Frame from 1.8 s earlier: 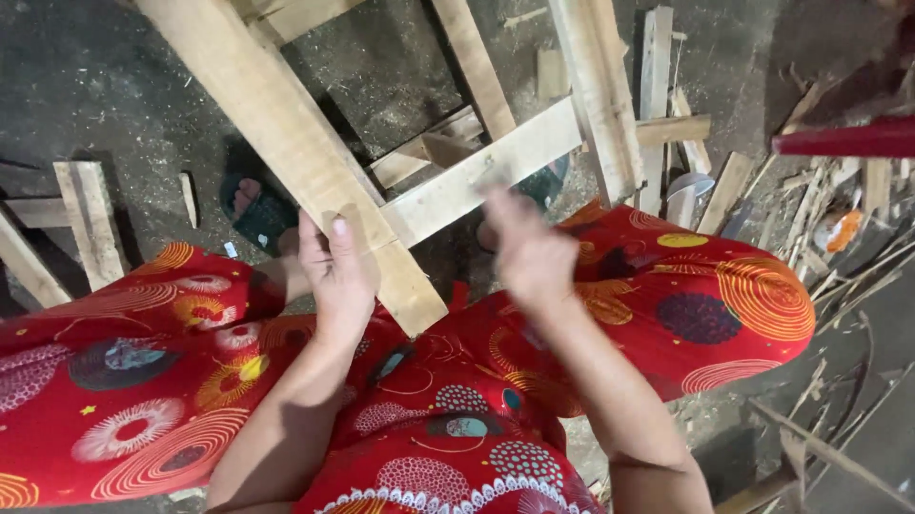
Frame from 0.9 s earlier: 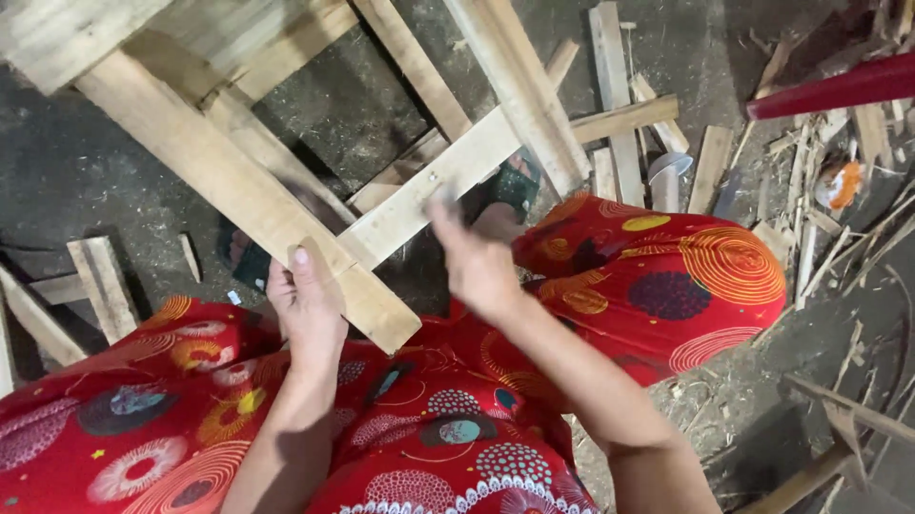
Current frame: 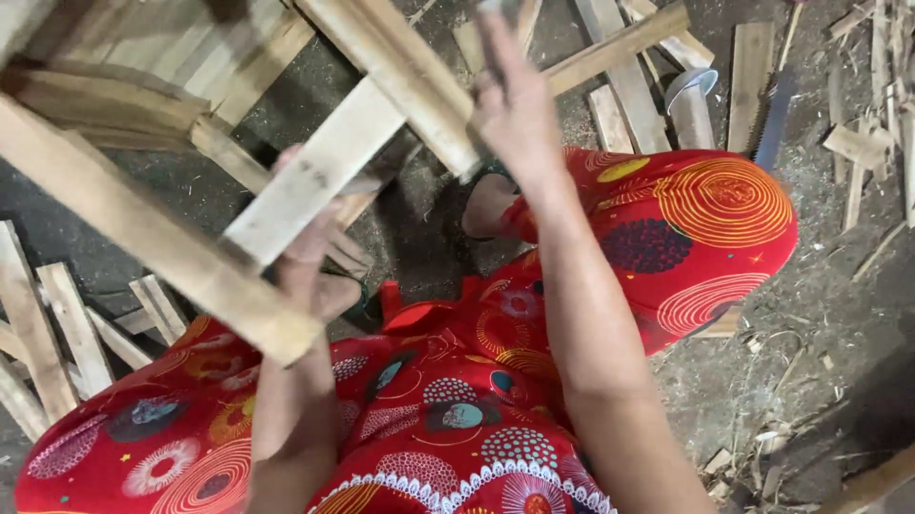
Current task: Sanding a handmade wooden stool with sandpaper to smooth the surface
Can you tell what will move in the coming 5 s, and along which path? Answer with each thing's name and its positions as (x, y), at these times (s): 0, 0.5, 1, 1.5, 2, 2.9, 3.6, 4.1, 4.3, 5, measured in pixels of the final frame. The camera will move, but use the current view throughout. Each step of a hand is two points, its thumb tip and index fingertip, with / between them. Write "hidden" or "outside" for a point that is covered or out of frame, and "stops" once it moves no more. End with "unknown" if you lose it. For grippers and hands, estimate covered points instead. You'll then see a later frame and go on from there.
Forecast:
wooden stool: (214, 121) (226, 139) (220, 139) (204, 128) (188, 110) (212, 135) (223, 135) (187, 146) (194, 137) (220, 135)
folded piece of sandpaper: (493, 9) (454, 37) (426, 103) (419, 102) outside outside (345, 159) (343, 174) (291, 224) (374, 120)
left hand: (292, 208)/(301, 151) (365, 211)/(321, 162) (181, 229)/(164, 217) (201, 210)/(182, 199) (218, 224)/(189, 205) (207, 217)/(193, 206) (205, 222)/(203, 217) (180, 228)/(188, 219) (184, 224)/(181, 212) (246, 250)/(261, 257)
right hand: (485, 89)/(483, 4) (470, 91)/(443, 44) (426, 121)/(405, 107) (428, 117)/(414, 95) (315, 14)/outside (430, 15)/outside (359, 154)/(354, 163) (367, 184)/(334, 180) (314, 239)/(292, 237) (416, 145)/(372, 127)

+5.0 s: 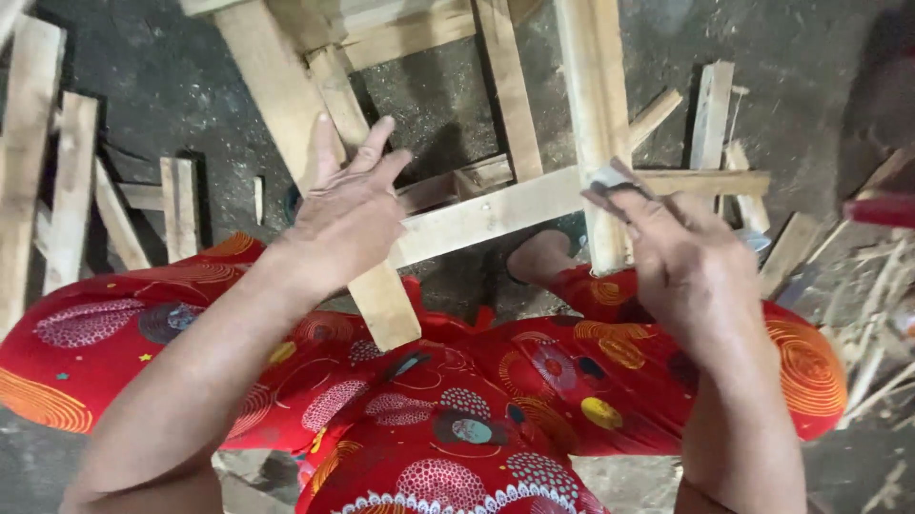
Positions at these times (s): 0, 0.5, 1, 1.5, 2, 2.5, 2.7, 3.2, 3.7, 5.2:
wooden stool: (422, 107) (420, 110) (430, 92) (405, 95) (400, 80) (431, 88) (554, 66) (492, 71) (524, 74) (511, 97)
folded piece of sandpaper: (615, 181) (657, 176) (733, 148) (629, 275) (634, 275) (829, 230) (867, 241) (683, 215) (368, 71) (435, 232)
left hand: (387, 228)/(389, 238) (385, 156)/(391, 147) (497, 178)/(490, 190) (581, 193)/(568, 146) (615, 74)/(564, 69) outside outside (307, 79)/(372, 95) (394, 105)/(419, 124) (421, 233)/(462, 238)
right hand: (642, 223)/(613, 188) (681, 226)/(660, 186) (738, 199)/(727, 150) (661, 303)/(633, 278) (646, 316)/(633, 272) (787, 280)/(806, 236) (810, 295)/(846, 247) (673, 259)/(662, 235) (403, 117)/(371, 107) (452, 243)/(411, 245)

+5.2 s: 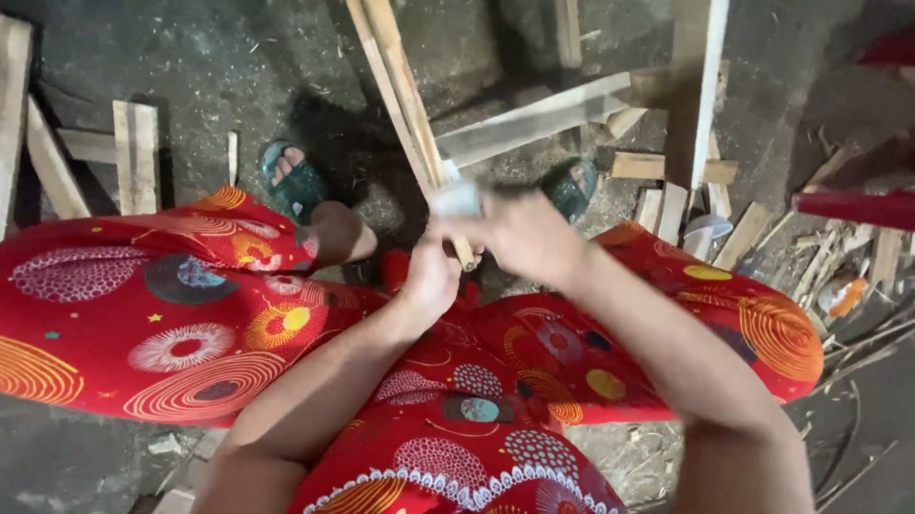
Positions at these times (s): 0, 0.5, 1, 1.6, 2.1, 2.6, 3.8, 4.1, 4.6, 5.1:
wooden stool: (536, 71) (548, 84) (537, 93) (538, 99) (538, 60) outside (554, 5) outside (568, 4) (546, 3)
folded piece of sandpaper: (456, 203) (458, 220) (487, 265) (495, 201) (522, 157) outside hidden hidden outside hidden
left hand: (427, 205)/(468, 214) (435, 201)/(465, 209) (429, 199)/(461, 208) (422, 199)/(457, 210) (428, 195)/(464, 216) (423, 226)/(454, 232) (439, 223)/(474, 244) (436, 221)/(471, 242) (438, 224)/(473, 249) (426, 219)/(463, 237)
right hand: (473, 215)/(430, 215) (478, 237)/(443, 215) (514, 277)/(474, 265) (506, 224)/(473, 214) (526, 185)/(502, 164) outside outside outside outside outside

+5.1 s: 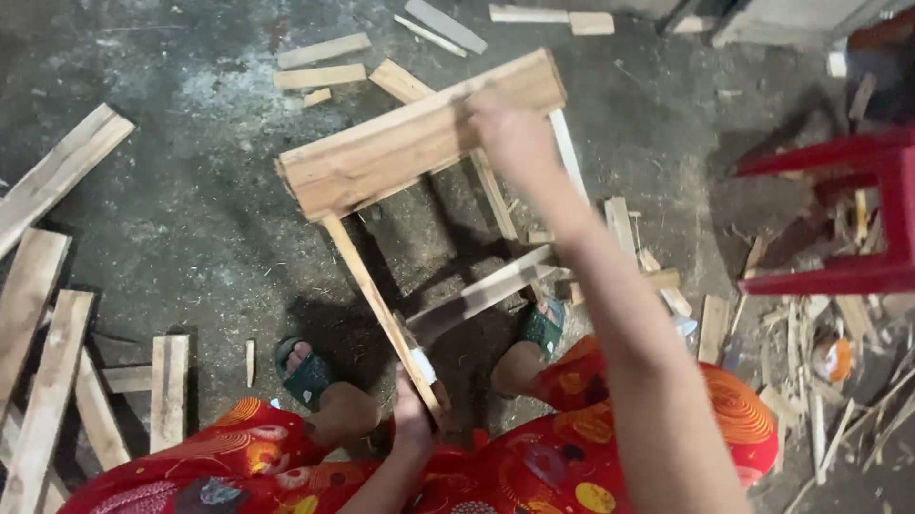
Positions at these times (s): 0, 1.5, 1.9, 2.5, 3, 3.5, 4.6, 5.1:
wooden stool: (436, 207) (402, 229) (401, 238) (488, 235) (488, 235) (488, 235) (466, 236) (468, 238)
folded piece of sandpaper: hidden (583, 296) (577, 281) (544, 331) hidden hidden (530, 290) (569, 293)
left hand: (392, 369)/(427, 378) (355, 357)/(392, 369) (355, 362)/(393, 373) (552, 373)/(527, 343) (545, 347)/(556, 336) (487, 145)/(489, 146) (534, 301)/(539, 297) (569, 301)/(570, 298)
right hand: (489, 119)/(477, 106) (588, 298)/(587, 291) (589, 294)/(583, 285) (535, 352)/(546, 300) (548, 347)/(548, 306) (597, 303)/(623, 251) (617, 241)/(593, 221) (618, 235)/(592, 215)

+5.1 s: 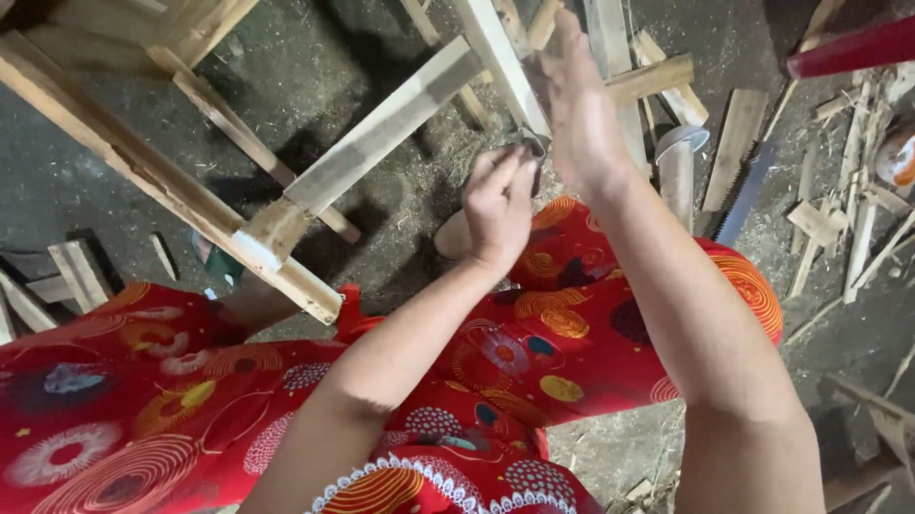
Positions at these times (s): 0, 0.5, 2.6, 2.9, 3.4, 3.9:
wooden stool: (257, 93) (260, 97) (328, 115) (322, 108) stops
folded piece of sandpaper: (530, 147) (536, 134) (410, 120) (330, 199) (333, 190) (455, 73)
left hand: (531, 159)/(532, 155) (541, 151)/(543, 142) (313, 241)/(341, 241) (305, 246)/(324, 263) (303, 244)/(328, 238) (305, 244)/(326, 240)
right hand: (587, 40)/(562, 7) (582, 45)/(559, 17) (398, 172)/(406, 144) (356, 229)/(332, 200) (375, 206)/(376, 204) (468, 140)/(468, 116)

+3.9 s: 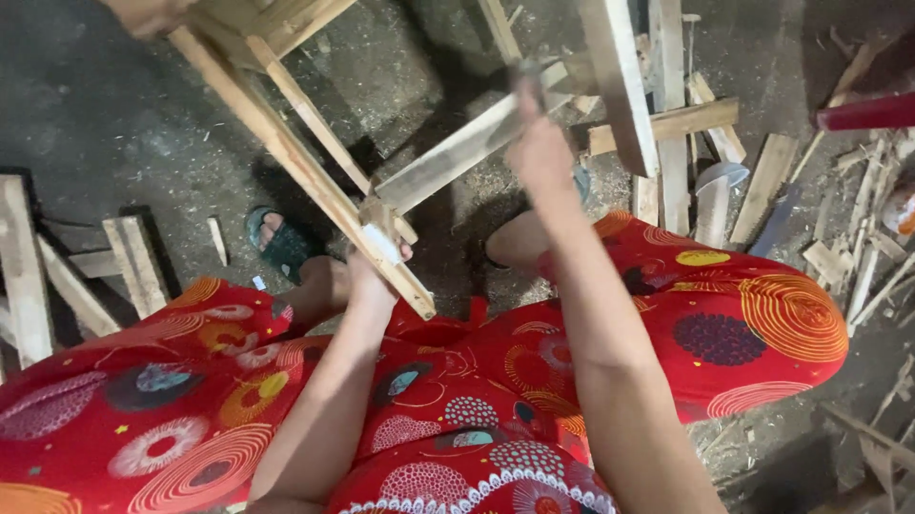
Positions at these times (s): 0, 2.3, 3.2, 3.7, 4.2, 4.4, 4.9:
wooden stool: (393, 93) (379, 106) (382, 104) (371, 110) (399, 114) (391, 114) (433, 167)
folded piece of sandpaper: (528, 76) (536, 116) (431, 152) (397, 165) (399, 185) (515, 146) hidden
left hand: (357, 230)/(377, 228) (259, 216)/(336, 234) (266, 218)/(335, 221) (249, 213)/(331, 232) (275, 218)/(320, 194) (278, 222)/(331, 206) (276, 226)/(338, 224)
right hand: (532, 141)/(533, 118) (509, 173)/(526, 117) (440, 173)/(449, 187) (427, 207)/(404, 161) (414, 232)/(412, 168) (526, 161)/(523, 165) (525, 131)/(527, 144)

